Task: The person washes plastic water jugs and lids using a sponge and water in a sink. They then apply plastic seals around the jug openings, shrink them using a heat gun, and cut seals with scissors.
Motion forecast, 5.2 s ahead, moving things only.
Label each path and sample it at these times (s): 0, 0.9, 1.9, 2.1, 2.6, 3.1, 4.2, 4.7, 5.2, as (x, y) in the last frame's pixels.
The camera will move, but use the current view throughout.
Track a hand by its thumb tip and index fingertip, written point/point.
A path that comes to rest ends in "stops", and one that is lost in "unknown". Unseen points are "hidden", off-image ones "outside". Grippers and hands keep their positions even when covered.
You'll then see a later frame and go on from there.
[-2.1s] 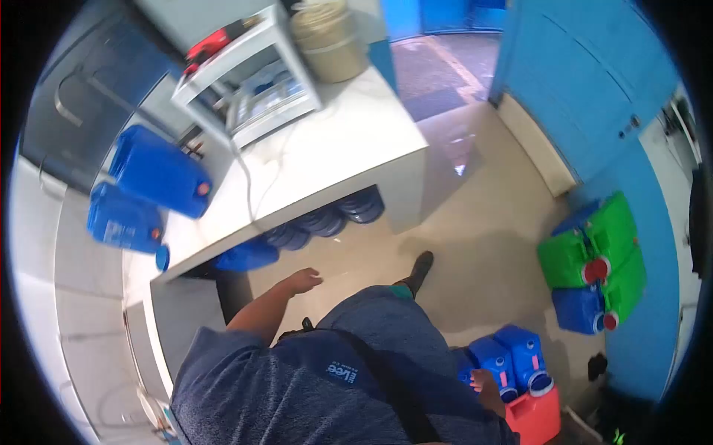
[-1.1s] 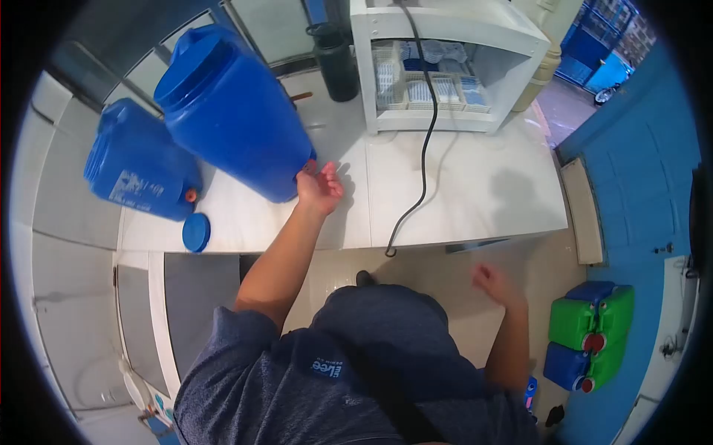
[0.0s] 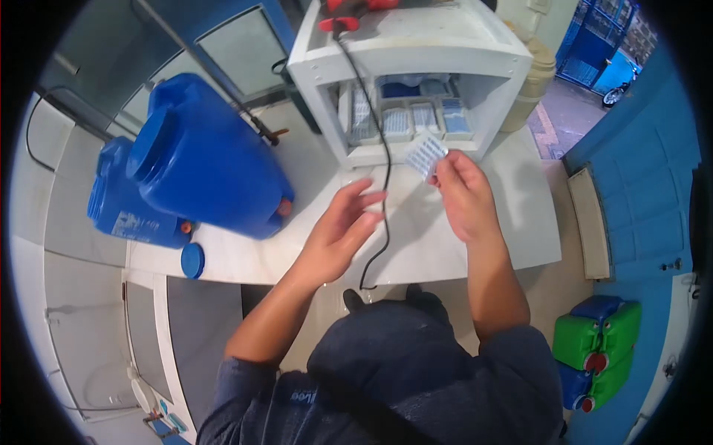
red and black heat gun: (354, 7) (354, 7) outside outside (408, 147) (369, 187) (350, 187) (354, 182) (362, 190)
small printed plastic seal: (426, 155) (299, 192) (279, 215) (284, 215) stops
left hand: (370, 213)/(371, 186) (287, 203)/(285, 192) (280, 212)/(274, 220) (287, 211)/(276, 218) (289, 211)/(281, 217) (297, 214)/(271, 217) (294, 213)/(276, 211) (295, 220)/(277, 212) (297, 226)/(280, 212)
right hand: (434, 162)/(423, 156) (306, 197)/(306, 197) outside outside (423, 226)/(409, 177) (390, 227)/(381, 210) (369, 217)/(360, 210) (372, 213)/(361, 206) (378, 215)/(367, 208)

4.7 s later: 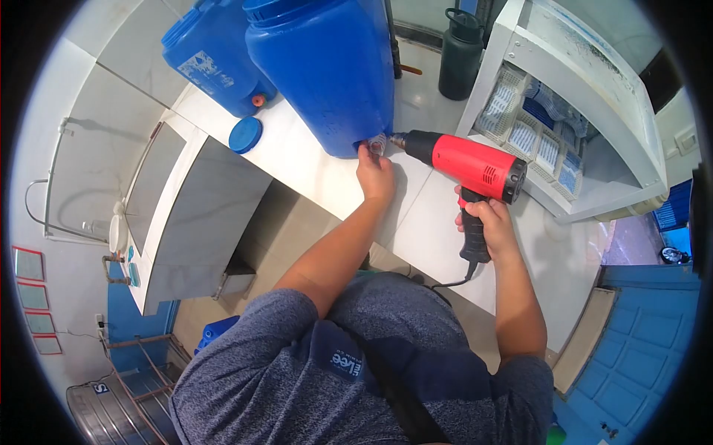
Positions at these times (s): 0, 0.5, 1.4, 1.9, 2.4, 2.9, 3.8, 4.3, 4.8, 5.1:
red and black heat gun: (468, 166) (468, 177) (465, 175) (462, 163) (463, 160) (467, 170) (589, 3) (547, 21) hidden hidden
small printed plastic seal: (378, 144) (377, 144) (378, 143) (377, 143) (380, 142) (378, 142) (363, 146) stops
left hand: (380, 159)/(367, 140) (377, 165)/(370, 142) (360, 148)/(364, 145) (353, 148)/(369, 147) (371, 144)/(380, 145) (368, 144)/(378, 145) (297, 142)/(307, 145) (283, 178)/(292, 174) (145, 227)/(145, 228) (101, 247)/(100, 253)
right hand: (471, 207)/(461, 192) (474, 212)/(464, 197) (470, 212)/(457, 198) (465, 202)/(455, 186) (466, 196)/(455, 184) (471, 207)/(460, 193) (606, 48)/(624, 43) (577, 20)/(593, 18) (257, 190)/(262, 184) (175, 209)/(179, 203)

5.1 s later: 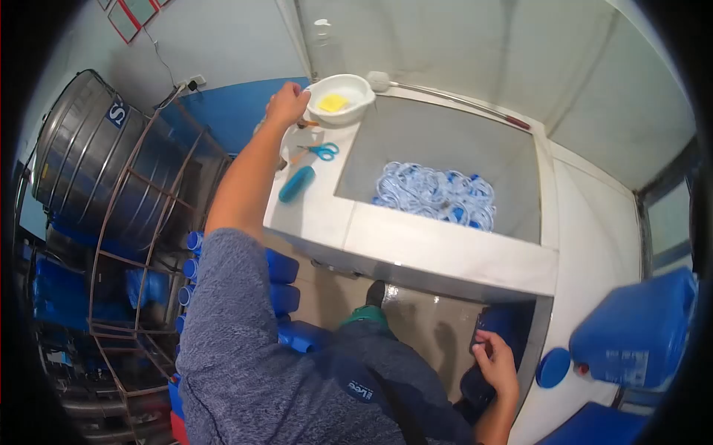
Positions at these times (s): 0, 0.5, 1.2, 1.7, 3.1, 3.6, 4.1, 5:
left hand: (308, 93)/(294, 90) (315, 77)/(308, 99) (423, 121)/(426, 123) (435, 93)/(438, 97) (468, 244)/(478, 231) unknown
right hand: (475, 348)/(480, 335) (465, 184)/(467, 179) (422, 76)/(420, 81) (428, 81)/(430, 84) (392, 424)/(393, 424) outside outside unknown

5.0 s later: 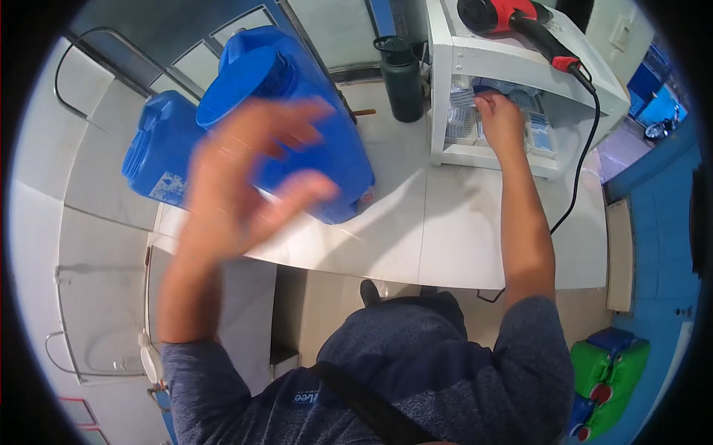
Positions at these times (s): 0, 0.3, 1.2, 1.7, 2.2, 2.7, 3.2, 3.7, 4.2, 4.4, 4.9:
red and black heat gun: (510, 16) (510, 16) (510, 16) (510, 16) (505, 14) (500, 12) outside (548, 113) (534, 203) (533, 210) (529, 213)
large printed plastic seal band: (463, 102) (415, 180) (172, 81) (217, 99) (237, 101) (232, 108) (239, 100) (246, 108) (221, 108) (221, 105) (224, 102)
left hand: (330, 181)/(316, 112) (416, 215)/(410, 183) (165, 143)/(142, 80) (177, 136)/(187, 108) (229, 117)/(248, 40) (256, 106)/(293, 46) (230, 132)/(271, 37) (261, 134)/(295, 35) (197, 150)/(207, 70) (192, 145)/(198, 121) (210, 134)/(226, 99)
right hand: (479, 106)/(478, 102) (431, 186)/(432, 167) (212, 48)/(241, 24) (229, 62)/(274, 57) (301, 39)/outside (517, 44)/(533, 36) (548, 19)/(546, 11) (523, 196)/(533, 132) (515, 273)/(522, 219) (514, 278)/(519, 233) (501, 274)/(514, 236)

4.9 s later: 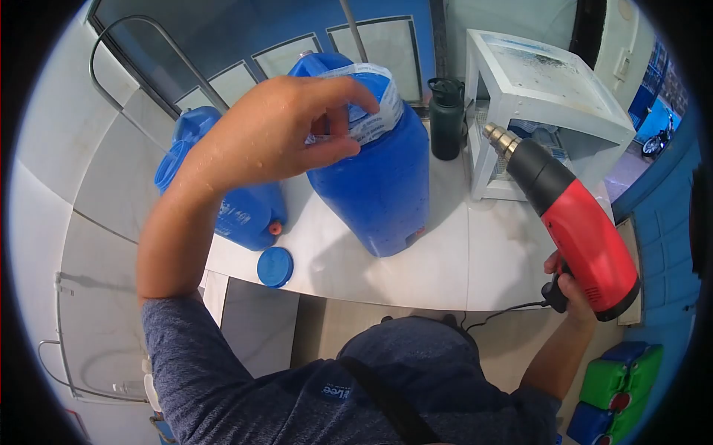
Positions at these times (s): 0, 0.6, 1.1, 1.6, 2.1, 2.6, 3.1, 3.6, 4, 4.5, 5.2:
red and black heat gun: (577, 228) (570, 240) (568, 242) (561, 240) (560, 237) (561, 233) (575, 225) (578, 225) (567, 256) (512, 287) (524, 265)
large printed plastic seal band: (368, 113) (363, 114) (359, 92) (369, 116) (358, 122) (345, 131) (352, 126) (356, 128) stops
left hand: (339, 143)/(374, 111) (352, 155)/(378, 79) (371, 147)/(416, 105) (356, 170)/(383, 70) (376, 141)/(391, 84) (395, 124)/(397, 62) (349, 159)/(275, 85) (332, 162)/(367, 37) (330, 157)/(402, 76) (337, 160)/(401, 73) (323, 151)/(393, 57)
right hand: (559, 280)/(562, 251) (557, 286)/(555, 261) (555, 281)/(547, 273) (551, 280)/(546, 264) (549, 283)/(545, 259) (553, 285)/(548, 248) (565, 280)/(558, 232) (564, 290)/(548, 235) (533, 317)/(531, 284) (489, 329)/(481, 299) (491, 324)/(498, 279)

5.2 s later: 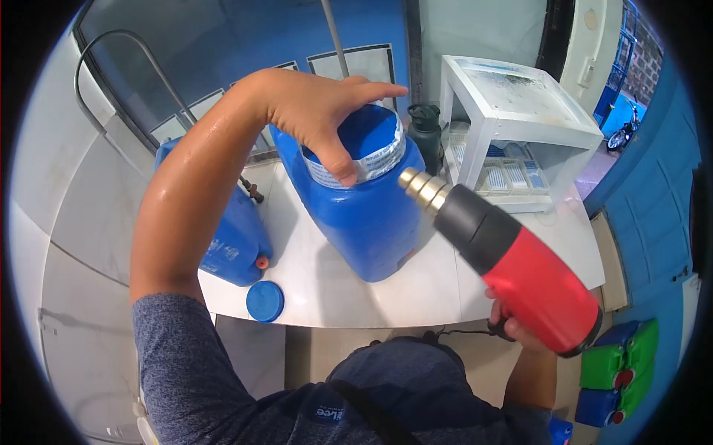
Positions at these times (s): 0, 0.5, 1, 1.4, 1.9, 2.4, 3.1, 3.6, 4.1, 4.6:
red and black heat gun: (521, 269) (535, 249) (542, 250) (540, 254) (533, 269) (524, 277) (513, 293) (512, 296) (520, 291) (529, 283)
left hand: (340, 182)/(395, 90) (343, 182)/(395, 89) (338, 184)/(393, 88) (344, 182)/(388, 88) (383, 113)/(371, 82) (370, 98)/(361, 81) (356, 99)/(353, 81) (361, 95)/(362, 78) stops
right hand: (503, 324)/(499, 285) (533, 305)/(522, 259) (535, 307)/(524, 270) (523, 328)/(517, 284) (512, 336)/(504, 307) (507, 344)/(502, 318) (505, 348)/(501, 323) (501, 348)/(494, 325) (503, 352)/(496, 326) (507, 341)/(508, 317)

